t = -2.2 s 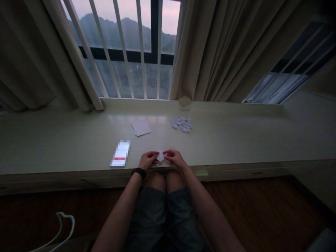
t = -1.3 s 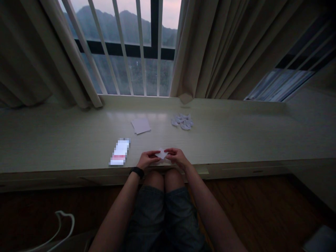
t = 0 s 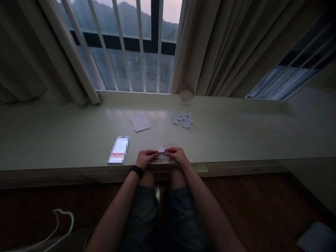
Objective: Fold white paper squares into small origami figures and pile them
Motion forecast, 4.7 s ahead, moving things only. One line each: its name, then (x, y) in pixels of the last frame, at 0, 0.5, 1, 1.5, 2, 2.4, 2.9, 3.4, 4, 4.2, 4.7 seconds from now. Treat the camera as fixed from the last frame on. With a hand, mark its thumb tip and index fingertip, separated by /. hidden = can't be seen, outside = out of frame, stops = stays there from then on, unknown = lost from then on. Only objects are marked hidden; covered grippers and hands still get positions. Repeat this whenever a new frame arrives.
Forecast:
right hand: (165, 153)/(165, 151) (165, 152)/(166, 153) (164, 151)/(167, 153) (164, 151)/(167, 152) (164, 152)/(168, 152) (165, 152)/(169, 149) (167, 152)/(171, 149) (168, 151)/(172, 149) (166, 152)/(170, 149) stops

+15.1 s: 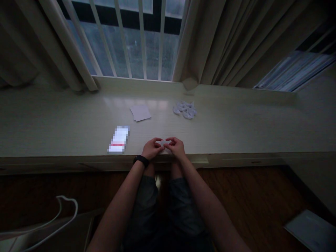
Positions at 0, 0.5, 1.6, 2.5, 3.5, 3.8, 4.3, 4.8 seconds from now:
right hand: (165, 144)/(167, 140) (169, 140)/(168, 146) (173, 138)/(174, 145) (169, 139)/(170, 142) (165, 144)/(164, 144) (165, 143)/(164, 146) (167, 142)/(168, 144) (165, 144)/(167, 143)

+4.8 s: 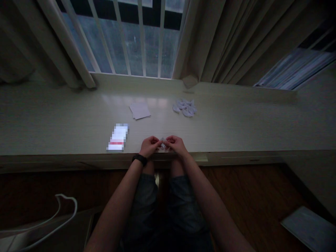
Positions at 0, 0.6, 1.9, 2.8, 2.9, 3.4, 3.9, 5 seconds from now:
right hand: (164, 142)/(166, 141) (164, 140)/(164, 142) (165, 140)/(166, 141) (162, 148)/(163, 138) (161, 148)/(162, 138) (162, 148)/(163, 140) (165, 139)/(166, 138) (162, 142)/(164, 139)

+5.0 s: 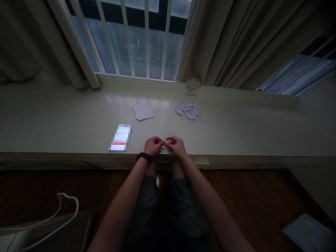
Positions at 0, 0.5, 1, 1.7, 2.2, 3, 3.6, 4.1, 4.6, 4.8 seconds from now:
small folded white paper: (165, 143) (165, 146) (164, 144) (160, 141) (161, 139) (160, 137) (162, 138) (164, 139) (163, 140) (163, 142)
left hand: (165, 142)/(163, 143) (165, 144)/(163, 145) (163, 143)/(162, 145) (159, 141)/(160, 139) (161, 139)/(162, 137) (155, 137)/(160, 136) (158, 138)/(160, 138) (162, 139)/(160, 139) (161, 143)/(162, 142) (161, 145)/(163, 144)
right hand: (164, 144)/(166, 140) (166, 142)/(167, 144) (165, 141)/(164, 143) (162, 142)/(160, 141) (164, 139)/(162, 140) (168, 137)/(165, 136) (167, 138)/(166, 139) (167, 136)/(169, 138) (166, 142)/(166, 140) (166, 144)/(163, 143)

